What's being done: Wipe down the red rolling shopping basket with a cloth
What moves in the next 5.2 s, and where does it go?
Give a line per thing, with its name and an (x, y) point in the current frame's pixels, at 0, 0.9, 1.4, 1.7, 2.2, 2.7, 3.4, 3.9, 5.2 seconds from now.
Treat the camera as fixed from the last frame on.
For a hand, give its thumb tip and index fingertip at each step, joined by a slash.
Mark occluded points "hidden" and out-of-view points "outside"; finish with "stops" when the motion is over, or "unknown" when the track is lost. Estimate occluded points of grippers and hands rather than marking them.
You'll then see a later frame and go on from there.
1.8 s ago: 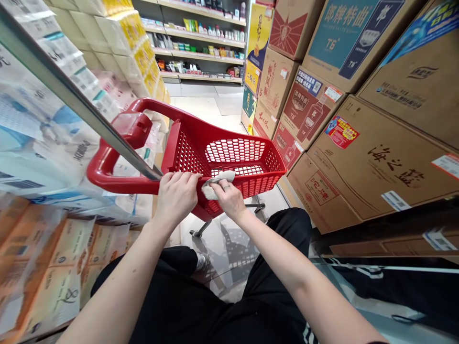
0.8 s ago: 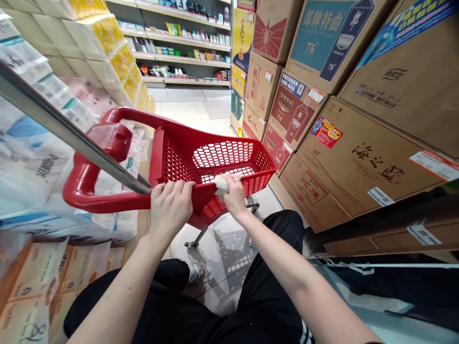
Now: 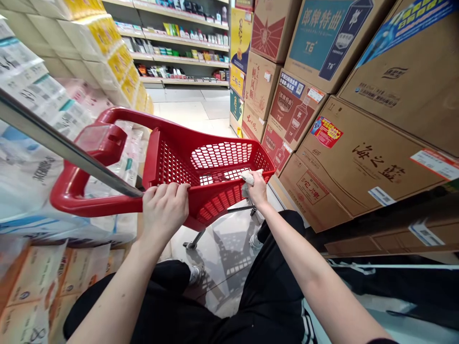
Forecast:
red rolling shopping basket: (187, 165) (185, 166) (186, 165) (184, 166) (183, 167) (182, 165) (178, 167) (178, 169) (183, 166)
grey-white cleaning cloth: (247, 180) (234, 184) (234, 184) (232, 185) (229, 187) (222, 188) (222, 185) (222, 186) (232, 186)
left hand: (187, 197)/(189, 188) (213, 189)/(211, 188) (215, 201)/(217, 197) (215, 194)/(214, 192) (210, 192)/(212, 193) (200, 194)/(202, 190) (190, 193)/(197, 184) (191, 192)/(200, 184) (198, 194)/(206, 183)
right hand: (251, 180)/(248, 173) (240, 187)/(236, 178) (239, 186)/(235, 179) (238, 187)/(234, 181) (236, 190)/(230, 183) (226, 192)/(220, 182) (223, 187)/(220, 182) (225, 186)/(220, 184) (237, 187)/(232, 180)

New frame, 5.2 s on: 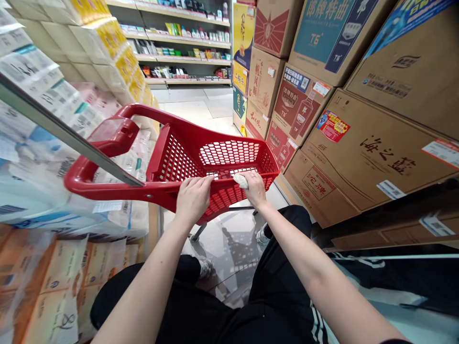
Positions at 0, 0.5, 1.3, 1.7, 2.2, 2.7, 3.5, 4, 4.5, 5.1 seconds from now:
red rolling shopping basket: (194, 161) (197, 158) (199, 158) (202, 157) (205, 157) (204, 157) (200, 158) stops
grey-white cleaning cloth: (240, 181) (223, 183) (249, 178) (245, 180) (263, 193) (253, 193) (255, 185) (247, 187) (247, 186) (255, 190)
left hand: (209, 189)/(216, 178) (201, 186)/(204, 180) (202, 187)/(205, 182) (204, 189)/(208, 181) (214, 186)/(214, 176) (215, 187)/(214, 177) (226, 192)/(233, 174) (229, 193)/(237, 173) (226, 192)/(233, 172) (223, 190)/(230, 171)
right hand: (246, 182)/(240, 175) (226, 187)/(221, 176) (245, 182)/(246, 172) (249, 184)/(244, 172) (274, 180)/(273, 177) (256, 186)/(254, 183) (258, 184)/(256, 181) (250, 184)/(250, 183) (248, 185)/(247, 182) (258, 184)/(257, 180)

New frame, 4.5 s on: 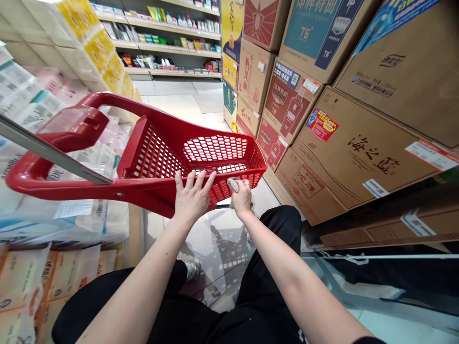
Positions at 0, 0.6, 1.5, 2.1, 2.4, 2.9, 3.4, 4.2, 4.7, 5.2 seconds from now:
red rolling shopping basket: (177, 156) (176, 155) (174, 155) (170, 156) (169, 158) (163, 160) (160, 163) (162, 165) (167, 162) (168, 160)
grey-white cleaning cloth: (233, 186) (242, 190) (243, 186) (233, 188) (226, 188) (223, 188) (211, 192) (209, 193) (215, 192) (207, 192)
left hand: (208, 194)/(216, 173) (206, 192)/(213, 172) (205, 194)/(212, 172) (201, 195)/(210, 174) (182, 199)/(194, 176) (176, 202)/(187, 178) (178, 203)/(188, 179) (187, 203)/(197, 180) (184, 202)/(197, 182) (179, 203)/(193, 185)
right hand: (234, 186)/(233, 182) (245, 185)/(245, 180) (244, 187)/(243, 182) (235, 191)/(233, 185) (230, 194)/(225, 185) (226, 190)/(224, 185) (213, 194)/(211, 189) (211, 196)/(211, 191) (219, 197)/(215, 190) (208, 195)/(205, 189)

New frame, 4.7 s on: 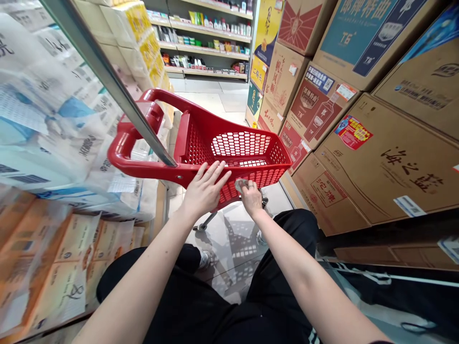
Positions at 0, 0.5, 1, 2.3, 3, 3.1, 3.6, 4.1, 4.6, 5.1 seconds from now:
grey-white cleaning cloth: (240, 185) (233, 184) (227, 187) (221, 195) (232, 198) (229, 196) (228, 201) (227, 197) (234, 190) (240, 193)
left hand: (218, 190)/(232, 173) (214, 190)/(227, 176) (215, 191)/(227, 178) (216, 192)/(227, 179) (205, 208)/(221, 193) (205, 212)/(220, 197) (216, 206)/(223, 192) (219, 204)/(224, 187) (223, 201)/(223, 188) (223, 202)/(223, 189)
right hand: (244, 190)/(241, 184) (235, 188)/(232, 181) (227, 192)/(225, 186) (222, 201)/(220, 190) (233, 201)/(230, 193) (232, 201)/(229, 191) (233, 203)/(230, 195) (228, 200)/(227, 191) (235, 191)/(235, 185) (238, 194)/(239, 189)

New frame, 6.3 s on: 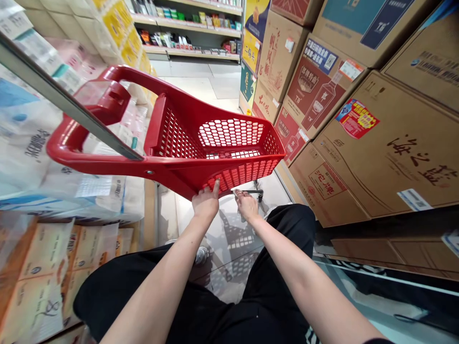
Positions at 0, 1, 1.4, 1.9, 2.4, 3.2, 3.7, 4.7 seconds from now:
grey-white cleaning cloth: (238, 195) (236, 180) (236, 184) (237, 181) (235, 181) (246, 191) (236, 190) (239, 199)
right hand: (238, 197)/(235, 189) (237, 183)/(234, 177) (238, 187)/(235, 181) (237, 187)/(234, 178) (236, 186)/(237, 180) (244, 191)/(244, 184) (235, 192)/(233, 186) (240, 201)/(234, 196)

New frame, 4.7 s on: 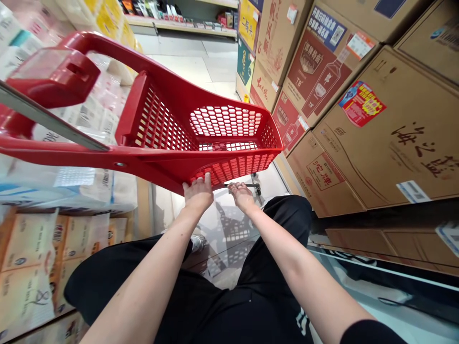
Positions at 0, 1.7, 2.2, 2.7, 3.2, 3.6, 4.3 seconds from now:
grey-white cleaning cloth: (234, 188) hidden (247, 175) (244, 184) (246, 182) (245, 173) (240, 176)

